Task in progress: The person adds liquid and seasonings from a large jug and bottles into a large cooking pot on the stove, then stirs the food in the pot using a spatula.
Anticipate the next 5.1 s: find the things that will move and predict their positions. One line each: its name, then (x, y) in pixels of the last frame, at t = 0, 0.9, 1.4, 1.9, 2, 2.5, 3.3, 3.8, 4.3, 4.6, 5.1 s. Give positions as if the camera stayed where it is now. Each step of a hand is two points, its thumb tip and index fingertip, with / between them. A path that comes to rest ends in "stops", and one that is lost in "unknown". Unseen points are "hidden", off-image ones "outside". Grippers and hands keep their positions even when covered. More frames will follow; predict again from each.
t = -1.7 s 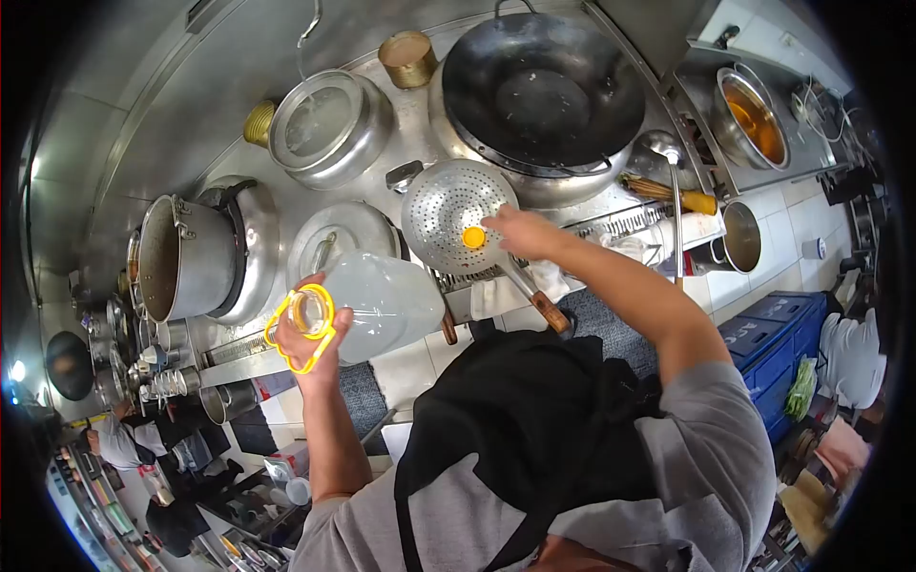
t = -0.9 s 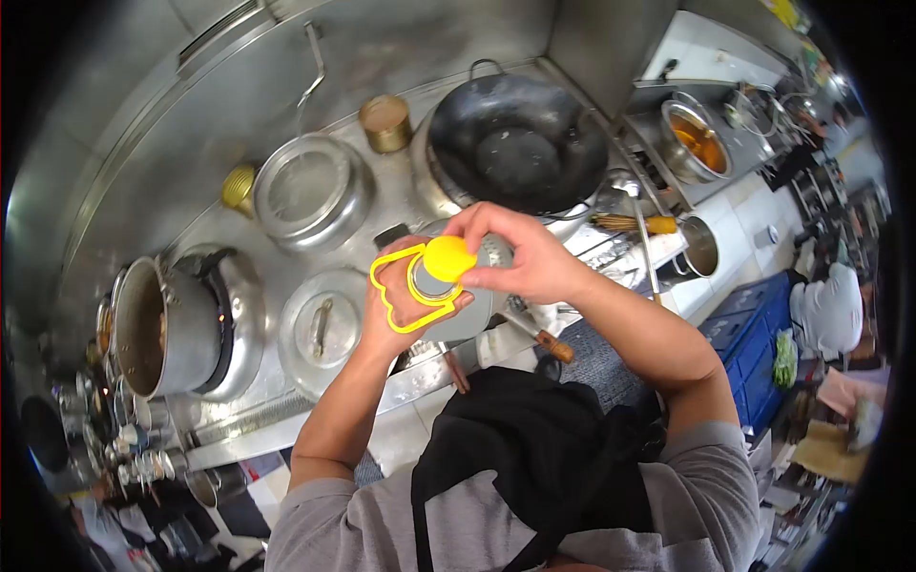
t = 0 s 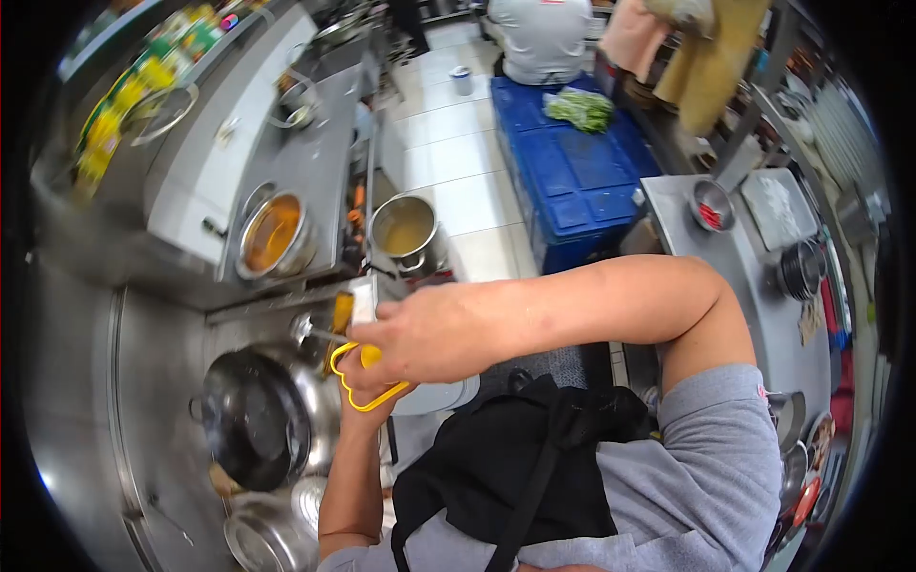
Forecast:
translucent plastic jug with yellow handle: (424, 390) (540, 186) (610, 148) (618, 160) (618, 158) (623, 153) (659, 139) (655, 147) (655, 147) hidden hidden
yellow jug cap: (371, 355) (549, 136) (612, 134) (624, 123) (623, 124) (626, 142) (660, 113) (660, 115) (660, 115) hidden hidden
left hand: (421, 375)/(387, 333) (557, 185)/(553, 166) (620, 151)/(611, 138) (625, 164)/(625, 146) (625, 162)/(624, 143) (630, 160)/(627, 144) (661, 135)/(651, 118) (605, 242)/(606, 241) (636, 327)/(640, 333) (647, 399)/(639, 411) (632, 424)/(620, 425)
right hand: (408, 369)/(365, 362) (566, 171)/(554, 142) (673, 219)/(672, 202) (626, 141)/(621, 126) (620, 139)/(620, 127) (626, 130)/(636, 130) (508, 413)/(507, 426) (516, 438)/(516, 446) (485, 448)/(482, 454) (477, 418)/(469, 424) (472, 352)/(454, 364)

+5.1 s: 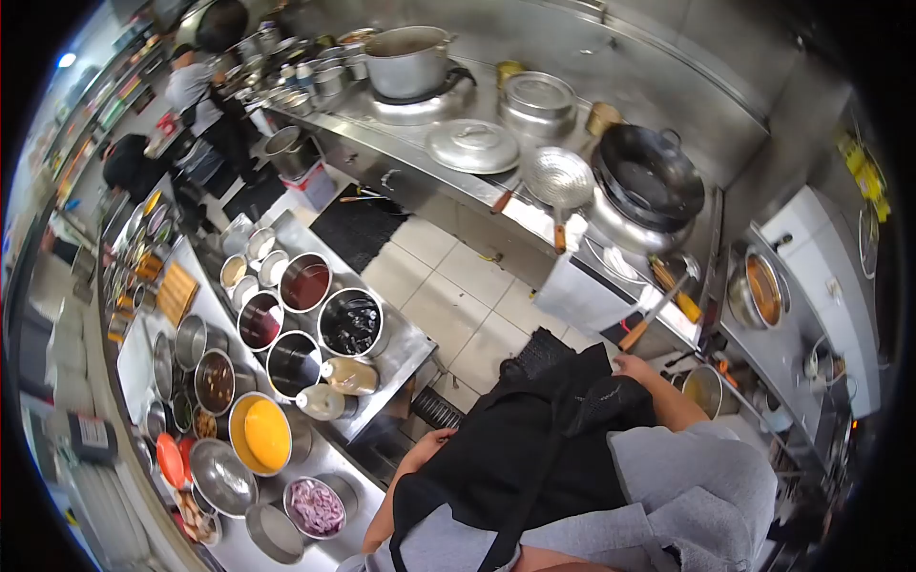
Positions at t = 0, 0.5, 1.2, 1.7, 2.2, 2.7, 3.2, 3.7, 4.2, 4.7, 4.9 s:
long metal spatula with wooden handle: (518, 180) (518, 180) (518, 170) (497, 79) (504, 69) (490, 82) (456, 80) (482, 73) (499, 77) (496, 56) (511, 37)
left hand: (457, 444)/(462, 435) (481, 321)/(488, 311) (501, 202)/(498, 193) (465, 117)/(464, 114) (434, 97)/(443, 93) (364, 63)/(370, 57) (324, 48)/(329, 43) (308, 26)/(311, 26) (292, 139)/(291, 141) (283, 153)/(284, 155) (287, 143)/(288, 146)
right hand: (612, 378)/(611, 360) (640, 320)/(640, 328) (620, 247)/(619, 250) (508, 153)/(510, 153) (471, 110)/(476, 109) (458, 114)/(461, 114) (420, 109)/(425, 110) (450, 95)/(471, 89) (473, 88)/(494, 89) (490, 48)/(490, 50) (490, 43)/(494, 42)

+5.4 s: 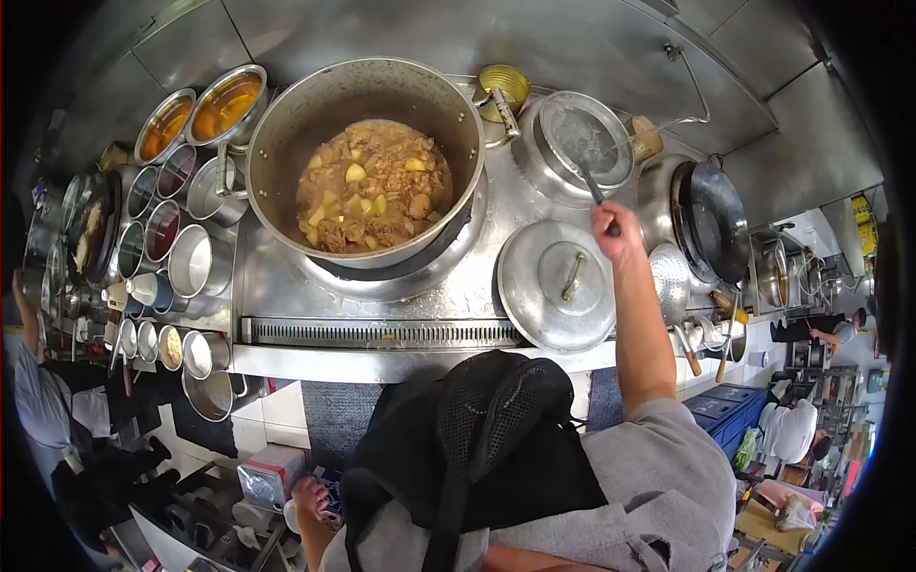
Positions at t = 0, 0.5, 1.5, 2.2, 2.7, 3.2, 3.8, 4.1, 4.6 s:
long metal spatula with wooden handle: (591, 183) (644, 116) (648, 124) (599, 207) (593, 217) (577, 264) (607, 311) (641, 317) (657, 325)
left hand: (310, 481)/(312, 477) (298, 471)/(295, 463) (303, 480)/(300, 467) (301, 464)/(302, 453) (302, 462)/(304, 454) (331, 422)/(337, 426) (451, 394)/(451, 388) (480, 381)/(474, 371) (480, 364)/(470, 353)
right hand: (601, 205)/(601, 202) (618, 144)/(625, 136) (623, 157)/(636, 141) (578, 289)/(586, 275) (572, 306)/(581, 291) (569, 358)/(579, 339) (596, 402)/(603, 386) (627, 402)/(636, 385) (636, 413)/(645, 396)

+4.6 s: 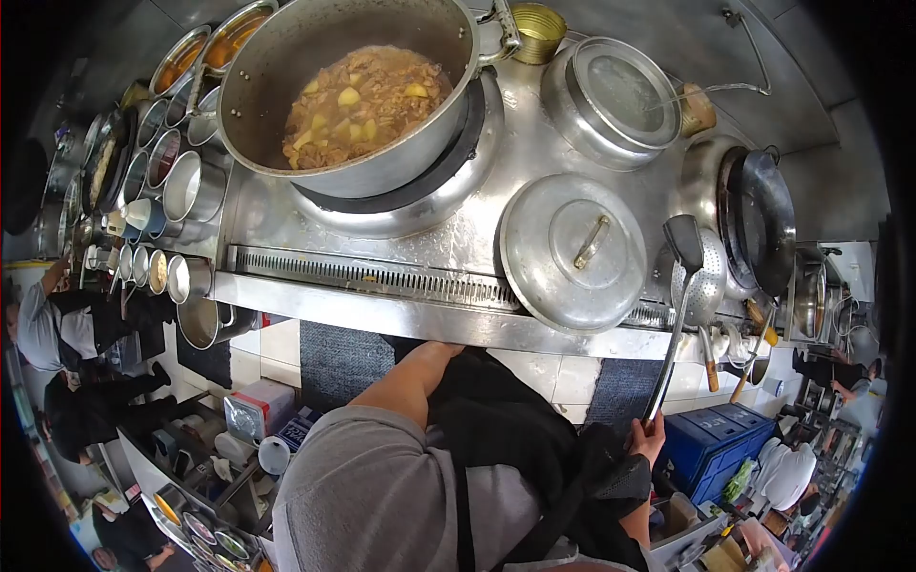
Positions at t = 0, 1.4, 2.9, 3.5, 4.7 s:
long metal spatula with wooden handle: (680, 322) (679, 323) (674, 315) (674, 289) (322, 1)
right hand: (634, 422)/(649, 404) (636, 414)/(649, 400) (636, 409)/(647, 394) (627, 374)/(638, 359) outside

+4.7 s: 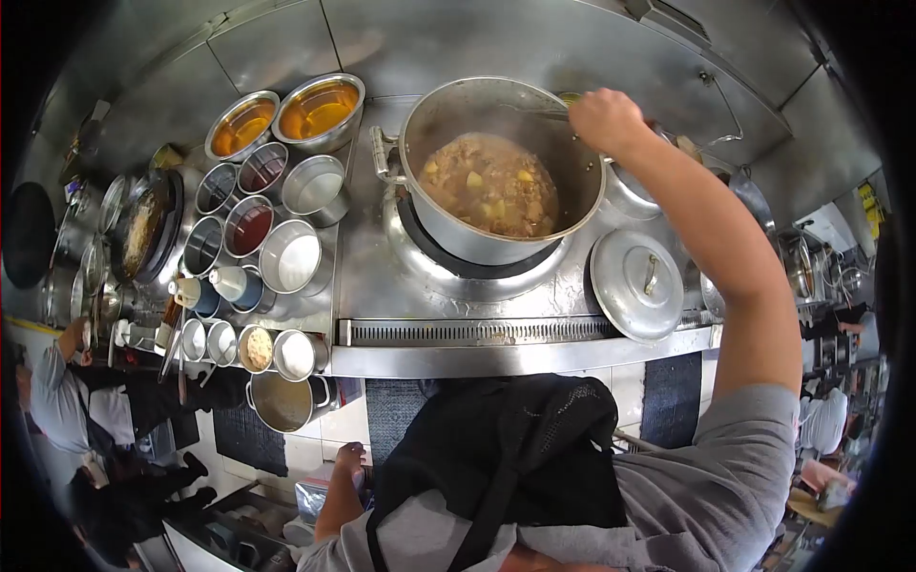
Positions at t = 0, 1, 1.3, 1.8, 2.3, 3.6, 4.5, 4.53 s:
long metal spatula with wooden handle: (558, 116) (534, 122) (557, 114) (537, 100) (538, 145) (571, 188) (521, 122) (515, 122)
left hand: (361, 446)/(364, 445) (389, 481)/(388, 476) (373, 461)/(374, 456) (354, 419)/(357, 418) (381, 460)/(383, 456) (360, 448)/(363, 445) (351, 452)/(354, 450) (351, 453)/(354, 451)
right hand: (588, 126)/(587, 123) (556, 114)/(558, 106) (588, 109)/(586, 94) (551, 88)/(549, 81) (538, 138)/(539, 134) (625, 206)/(600, 190) (569, 109)/(554, 100) (557, 108)/(544, 99)

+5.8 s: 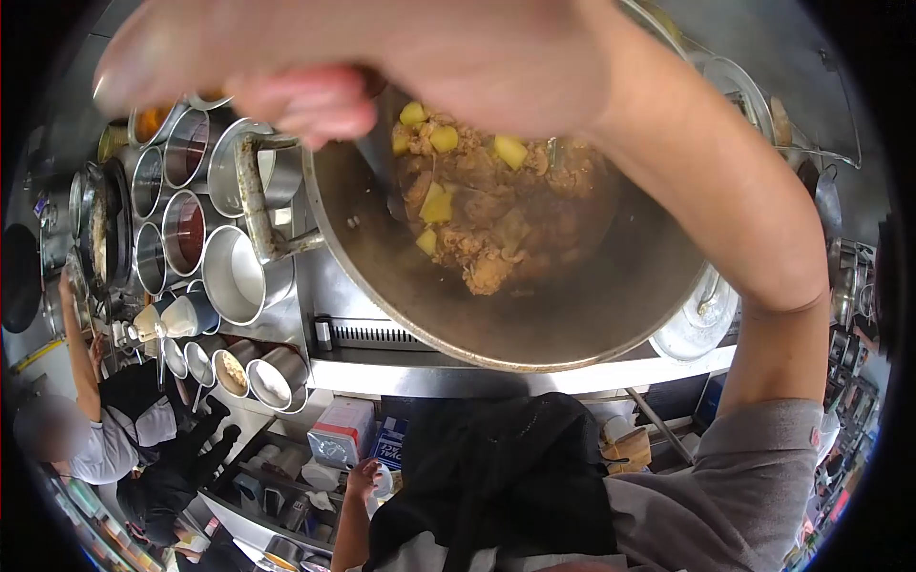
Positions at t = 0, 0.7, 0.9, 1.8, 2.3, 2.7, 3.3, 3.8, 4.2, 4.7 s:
long metal spatula with wooden handle: (379, 136) (80, 161) (103, 167) (308, 141) hidden (846, 415) (780, 262) (789, 288) (798, 302) (572, 238)
left hand: (375, 463)/(377, 459) (379, 448)/(380, 444) (378, 442)/(379, 437) (368, 446)/(372, 439) (357, 433)/(360, 426) (358, 431)/(360, 424) (348, 417)/(352, 411) (344, 424)/(347, 415) (328, 403)/(331, 397) (341, 409)/(344, 401)
right hand: (201, 146)/(200, 133) (226, 230)/(260, 221) (205, 235)/(241, 210) (131, 98)/(170, 99) unknown

